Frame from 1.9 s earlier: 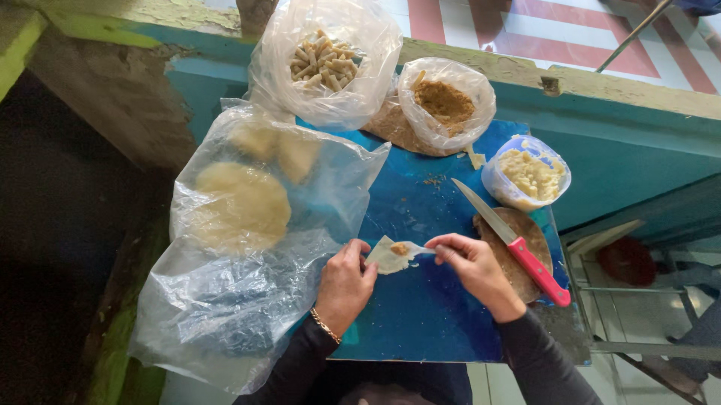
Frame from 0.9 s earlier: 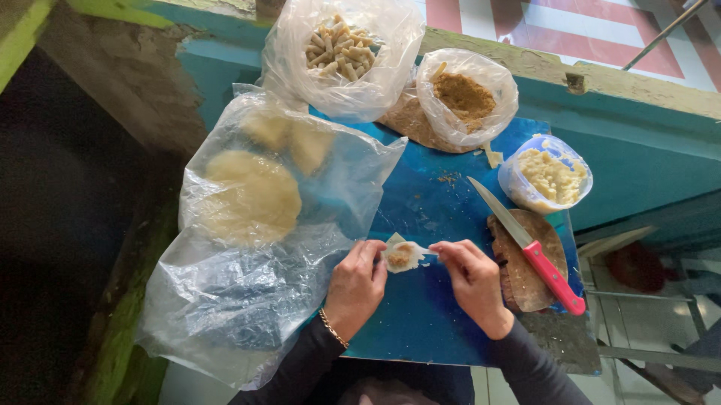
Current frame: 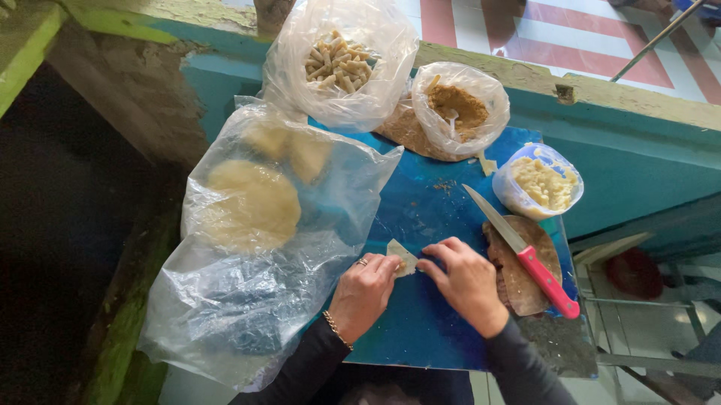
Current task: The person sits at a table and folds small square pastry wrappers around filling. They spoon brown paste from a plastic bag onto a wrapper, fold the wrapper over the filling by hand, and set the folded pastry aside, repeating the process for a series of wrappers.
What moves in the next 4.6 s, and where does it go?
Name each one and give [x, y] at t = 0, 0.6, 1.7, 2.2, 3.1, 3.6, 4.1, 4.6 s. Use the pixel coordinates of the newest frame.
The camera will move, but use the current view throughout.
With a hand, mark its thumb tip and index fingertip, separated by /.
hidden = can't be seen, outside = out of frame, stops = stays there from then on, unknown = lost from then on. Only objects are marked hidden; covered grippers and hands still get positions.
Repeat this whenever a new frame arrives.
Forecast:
pastry wrapper with brown filling: [401, 259] [399, 258] [391, 247] [392, 247] [396, 246] [391, 241] [396, 234] [368, 53]
left hand: [392, 273]/[396, 262] [392, 273]/[394, 267] [390, 260]/[391, 258] [387, 248]/[384, 249] [390, 252]/[388, 252] [387, 244]/[386, 244] [385, 232]/[385, 232] [351, 394]/[359, 391]
right hand: [420, 255]/[427, 248] [412, 266]/[418, 262] [395, 258]/[400, 253] [397, 258]/[398, 253] [399, 253]/[402, 244] [402, 251]/[396, 239] [396, 245]/[395, 223] [363, 74]/[354, 47]

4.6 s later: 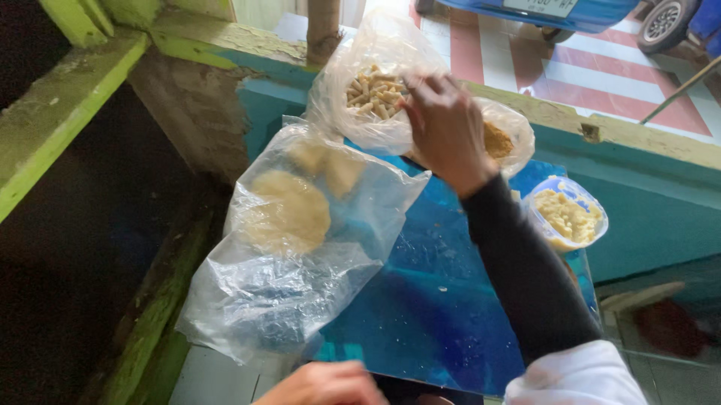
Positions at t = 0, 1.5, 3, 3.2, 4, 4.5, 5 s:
large clear plastic bag: [300, 239] [304, 229] [328, 234] [314, 238] [316, 232] [306, 236] [303, 240]
wedge-shaped stack of pastry wrappers: [344, 173] [344, 173] [318, 249] [268, 325] [368, 192] [352, 201] [352, 201]
left hand: outside [342, 233]/[333, 216] [337, 244]/[319, 214] [264, 317]/[259, 280] [369, 186]/[363, 172] [336, 337]/[353, 298] [279, 352]/[281, 324]
right hand: [399, 106]/[394, 83] [300, 332]/[276, 314] [374, 218]/[365, 190] [371, 208]/[367, 177] [428, 177]/[424, 163] [395, 204]/[396, 193] [362, 337]/[331, 280]

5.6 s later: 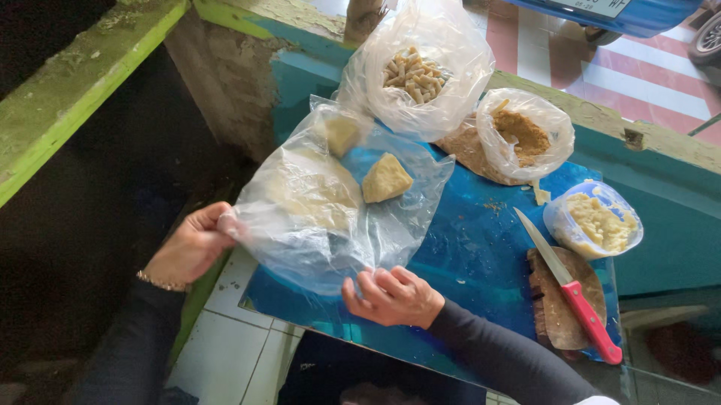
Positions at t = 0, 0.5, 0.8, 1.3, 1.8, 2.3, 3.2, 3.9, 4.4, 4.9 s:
wedge-shaped stack of pastry wrappers: [386, 180] [386, 180] [386, 180] [386, 180] [379, 184] [380, 193] [382, 173] stops
thin pale pastry wrapper: hidden hidden hidden hidden hidden hidden hidden [410, 152] [448, 219] [443, 255]
left hand: [236, 236]/[234, 227] [185, 217]/[188, 212] [239, 237]/[212, 210] [339, 233]/[338, 194] [367, 177]/[349, 158] [389, 177]/[366, 167] [375, 169]/[367, 158] [381, 170]/[362, 160] [420, 223]/[440, 229] [430, 263]/[442, 253]
right hand: [363, 279]/[345, 281] [365, 317]/[349, 293] [333, 325]/[320, 266] [314, 314]/[300, 264] [386, 178]/[392, 160] [383, 197]/[399, 170] [385, 176]/[392, 161] [425, 149]/[419, 148] [456, 245]/[460, 229] [443, 272]/[448, 267]

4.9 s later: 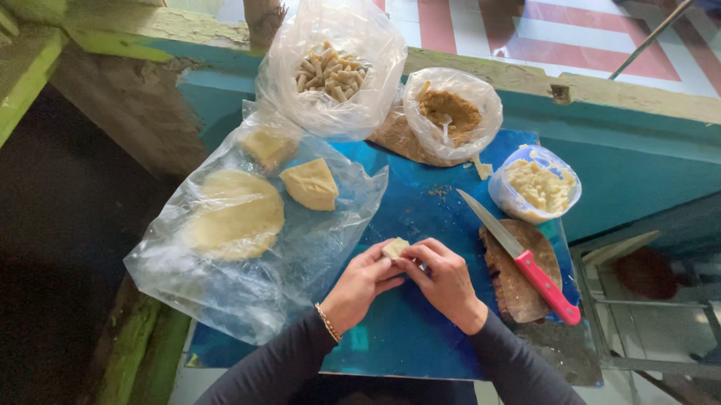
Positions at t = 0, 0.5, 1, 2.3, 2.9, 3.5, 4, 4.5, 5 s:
thin pale pastry wrapper: [395, 249] [399, 249] [406, 262] [414, 234] stops
thin pale pastry wrapper: hidden hidden [392, 260] [403, 246] [401, 259] [405, 261] [402, 250] [411, 260] [429, 256]
thin pale pastry wrapper: hidden hidden [388, 259] [401, 247] [400, 262] [403, 264] [400, 253] stops
left hand: [388, 257]/[400, 243] [390, 265]/[401, 248] [392, 265]/[397, 254] [401, 258]/[408, 244] [401, 269]/[404, 253] [403, 272]/[401, 255] [403, 267]/[401, 260] [401, 266]/[405, 265] [369, 253]/[374, 249]
right hand: [403, 263]/[407, 256] [404, 269]/[405, 260] [420, 252]/[414, 254] [407, 266]/[416, 252] [409, 276]/[416, 263] [418, 274]/[416, 263] [412, 276]/[413, 260] [426, 264]/[420, 260] [465, 242]/[449, 236]

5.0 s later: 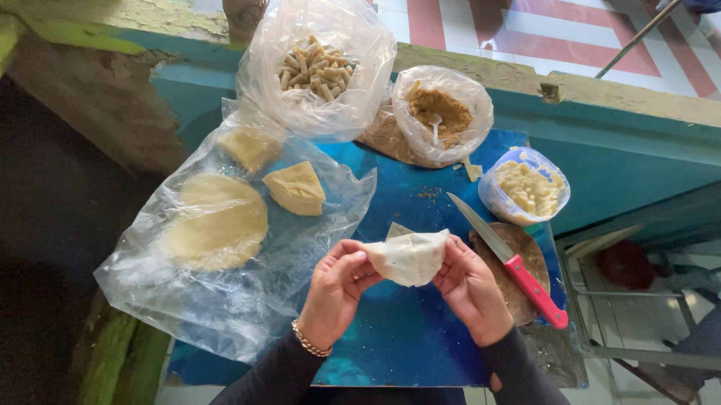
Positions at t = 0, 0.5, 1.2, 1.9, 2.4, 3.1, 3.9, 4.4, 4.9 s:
thin pale pastry wrapper: [385, 258] [350, 257] [401, 285] [416, 295] [406, 289] stops
left hand: [358, 255]/[362, 252] [328, 253]/[331, 247] [380, 278]/[385, 273] [399, 302]/[389, 307] [388, 294]/[377, 296] [389, 299]/[393, 286] [390, 295]/[396, 277] [385, 303]/[395, 274] [388, 294]/[394, 263]
right hand: [455, 242]/[438, 236] [411, 271]/[411, 264] [434, 260]/[404, 261] [418, 278]/[418, 273] [401, 267]/[411, 259] [495, 213]/[507, 188] [485, 252]/[457, 238] [432, 278]/[392, 260] [438, 248]/[400, 229]

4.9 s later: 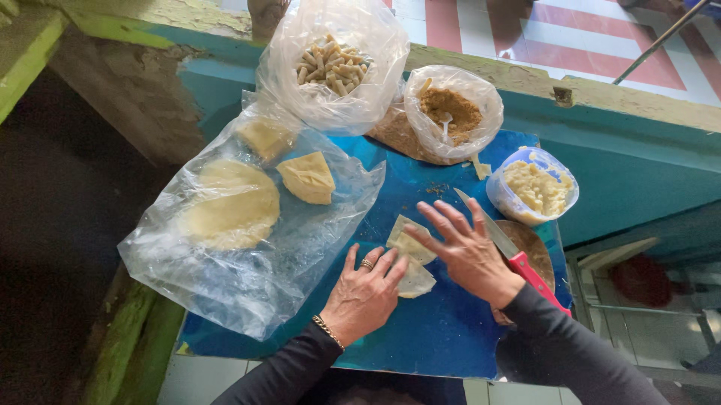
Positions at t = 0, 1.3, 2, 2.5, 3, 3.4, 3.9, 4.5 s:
left hand: [395, 289]/[402, 259] [395, 265]/[400, 243] [394, 268]/[402, 242] [395, 266]/[401, 242] [394, 279]/[402, 260] [394, 281]/[399, 269] [397, 287]/[403, 268] [393, 297]/[397, 281]
right hand: [446, 247]/[409, 226] [529, 199]/[545, 182] [439, 238]/[408, 214] [436, 243]/[413, 220] [439, 273]/[410, 247] [476, 240]/[455, 222] [531, 252]/[540, 230] [473, 129]/[472, 126]

